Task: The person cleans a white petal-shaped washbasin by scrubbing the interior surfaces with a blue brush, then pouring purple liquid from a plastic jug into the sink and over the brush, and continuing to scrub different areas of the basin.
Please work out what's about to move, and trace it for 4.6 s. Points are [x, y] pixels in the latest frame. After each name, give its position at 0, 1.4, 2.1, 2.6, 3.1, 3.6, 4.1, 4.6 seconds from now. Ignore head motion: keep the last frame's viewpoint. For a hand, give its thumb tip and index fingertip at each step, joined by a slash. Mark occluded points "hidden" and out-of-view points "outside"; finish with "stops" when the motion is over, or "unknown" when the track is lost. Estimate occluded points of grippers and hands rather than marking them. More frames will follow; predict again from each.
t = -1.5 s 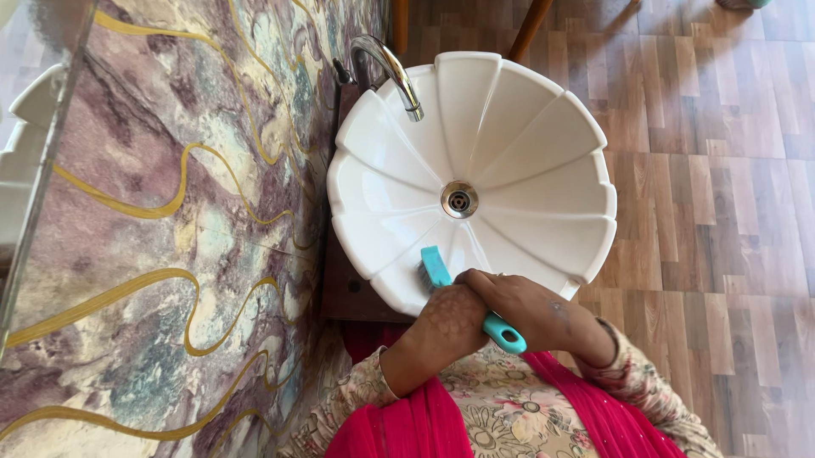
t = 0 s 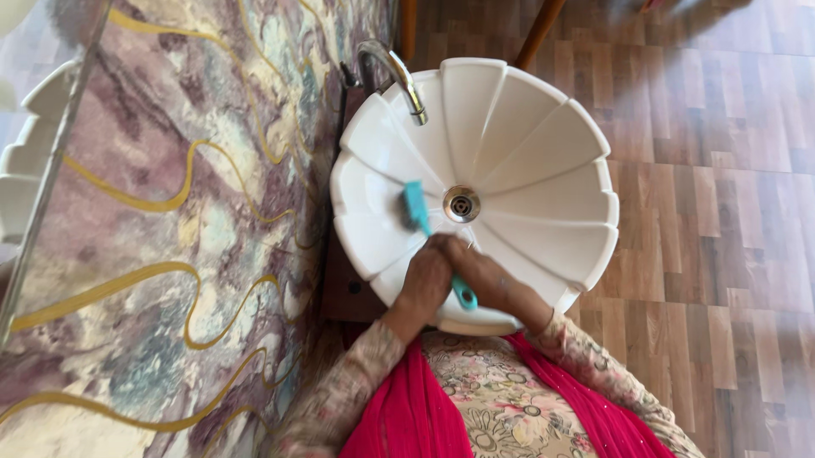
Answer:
turquoise scrub brush: [439, 248] [439, 223] [423, 216] [441, 247] [456, 260] [455, 250] [469, 266] [495, 259]
left hand: [448, 270]/[450, 264] [430, 240]/[436, 221] [417, 239]/[427, 223] [426, 267]/[434, 246] [452, 286]/[452, 267] [458, 266]/[457, 251] [479, 279]/[476, 271] [485, 269]/[482, 262]
right hand: [457, 284]/[434, 245] [435, 249]/[433, 218] [420, 243]/[411, 205] [428, 273]/[430, 240] [448, 291]/[446, 255] [459, 273]/[451, 241] [495, 287]/[469, 251] [495, 264]/[477, 236]

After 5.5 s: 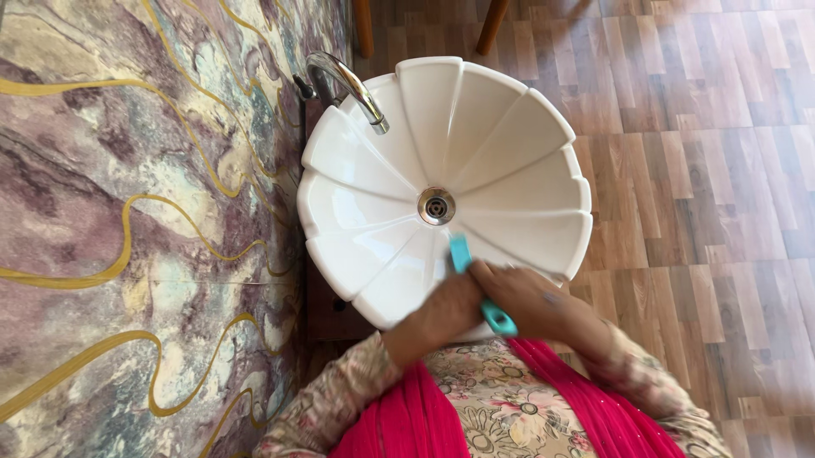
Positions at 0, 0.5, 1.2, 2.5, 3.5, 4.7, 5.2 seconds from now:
turquoise scrub brush: [479, 288] [461, 289] [477, 237] [404, 264] [444, 222] [462, 187] [449, 262]
left hand: [482, 306]/[485, 296] [465, 307]/[467, 295] [476, 260]/[480, 253] [416, 271]/[417, 253] [452, 235]/[452, 212] [462, 208]/[465, 194] [453, 279]/[453, 270]
right hand: [501, 312]/[483, 281] [497, 317]/[471, 283] [484, 266]/[475, 242] [437, 297]/[410, 254] [458, 239]/[441, 216] [472, 216]/[458, 184] [467, 290]/[445, 252]

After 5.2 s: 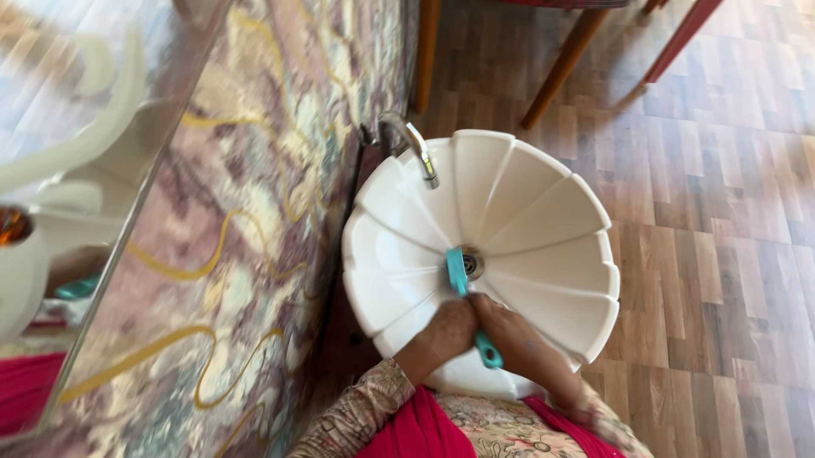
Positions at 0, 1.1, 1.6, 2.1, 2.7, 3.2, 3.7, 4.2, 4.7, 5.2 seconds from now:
turquoise scrub brush: [470, 309] [436, 329] [425, 328] [428, 327] [425, 318] [472, 315] [447, 293] [477, 305] [498, 339] [496, 327]
left hand: [471, 327]/[472, 318] [445, 341]/[442, 334] [443, 345]/[442, 339] [446, 331]/[447, 328] [436, 340]/[437, 336] [481, 329]/[484, 321] [467, 312]/[465, 300] [493, 323]/[493, 314] [517, 348]/[517, 343] [504, 344]/[510, 323]
right hand: [486, 339]/[469, 299] [466, 365]/[431, 311] [447, 339]/[433, 307] [446, 354]/[437, 309] [436, 348]/[419, 300] [494, 344]/[466, 302] [471, 318]/[450, 290] [499, 321]/[482, 292] [518, 339]/[488, 313] [530, 351]/[473, 321]

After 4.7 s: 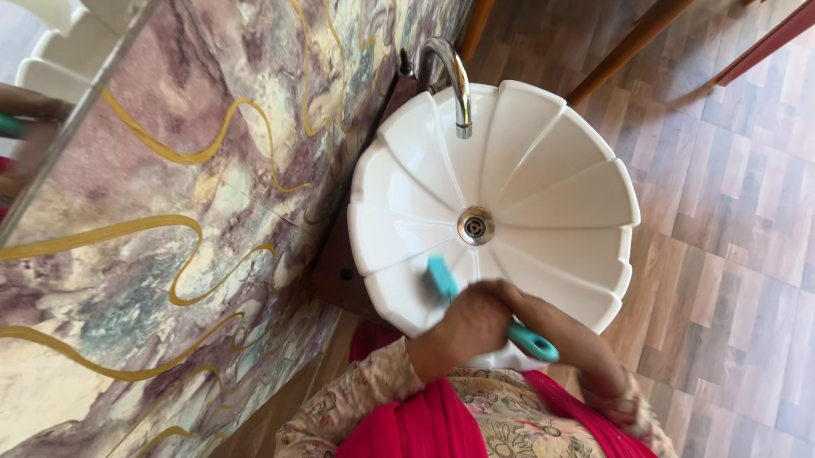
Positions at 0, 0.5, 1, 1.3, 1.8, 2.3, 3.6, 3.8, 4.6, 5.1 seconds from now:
turquoise scrub brush: [483, 312] [483, 301] [522, 287] [491, 224] [470, 237] [455, 245] [440, 286] [444, 264] [439, 270] [486, 203]
left hand: [499, 325]/[501, 320] [487, 319]/[498, 301] [516, 310]/[526, 296] [494, 248]/[505, 233] [473, 258]/[478, 245] [464, 260]/[467, 255] [452, 310]/[457, 300] [452, 281]/[454, 273] [440, 287]/[448, 275] [480, 232]/[493, 215]
right hand: [503, 315]/[479, 282] [511, 330]/[462, 288] [538, 320]/[496, 281] [505, 260]/[482, 226] [486, 267]/[465, 236] [472, 270]/[455, 240] [462, 312]/[439, 277] [464, 298]/[445, 251] [452, 298]/[432, 269] [478, 235]/[465, 208]

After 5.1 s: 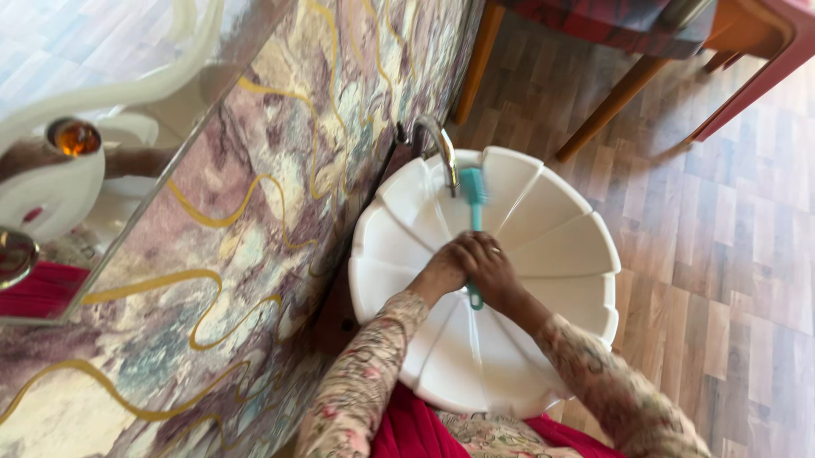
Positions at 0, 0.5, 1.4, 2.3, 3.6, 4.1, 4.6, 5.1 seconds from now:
turquoise scrub brush: [475, 238] [460, 242] [516, 282] [501, 364] [473, 334] [496, 356] [495, 345] [494, 343]
left hand: [473, 265]/[484, 249] [460, 263]/[471, 243] [512, 303]/[525, 290] [508, 385]/[520, 366] [473, 352]/[480, 335] [505, 372]/[510, 352] [499, 370]/[505, 355] [497, 371]/[502, 353]
right hand: [468, 268]/[453, 243] [456, 273]/[441, 251] [519, 310]/[504, 279] [519, 386]/[495, 333] [486, 353]/[467, 302] [513, 370]/[487, 322] [505, 373]/[483, 329] [503, 370]/[488, 320]

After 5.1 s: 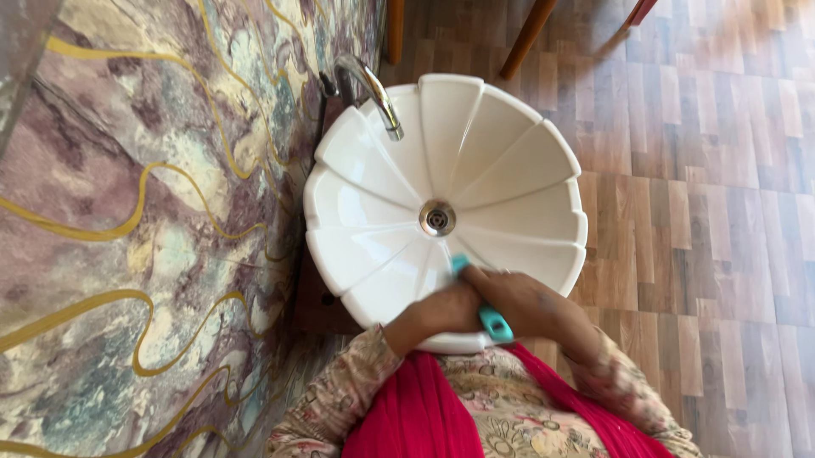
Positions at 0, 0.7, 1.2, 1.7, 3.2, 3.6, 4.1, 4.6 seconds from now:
turquoise scrub brush: [479, 299] [461, 305] [474, 306] [479, 296] [502, 226] [530, 212] [542, 206] [529, 168]
left hand: [486, 325]/[488, 305] [477, 320]/[481, 302] [492, 320]/[491, 297] [479, 311]/[482, 300] [511, 239]/[503, 228] [531, 224]/[524, 217] [551, 212]/[534, 194] [528, 177]/[514, 163]
right hand: [492, 325]/[469, 279] [489, 332]/[451, 287] [505, 334]/[462, 292] [501, 323]/[463, 294] [542, 223]/[504, 220] [570, 210]/[528, 208] [572, 204]/[529, 209] [604, 159]/[578, 158]

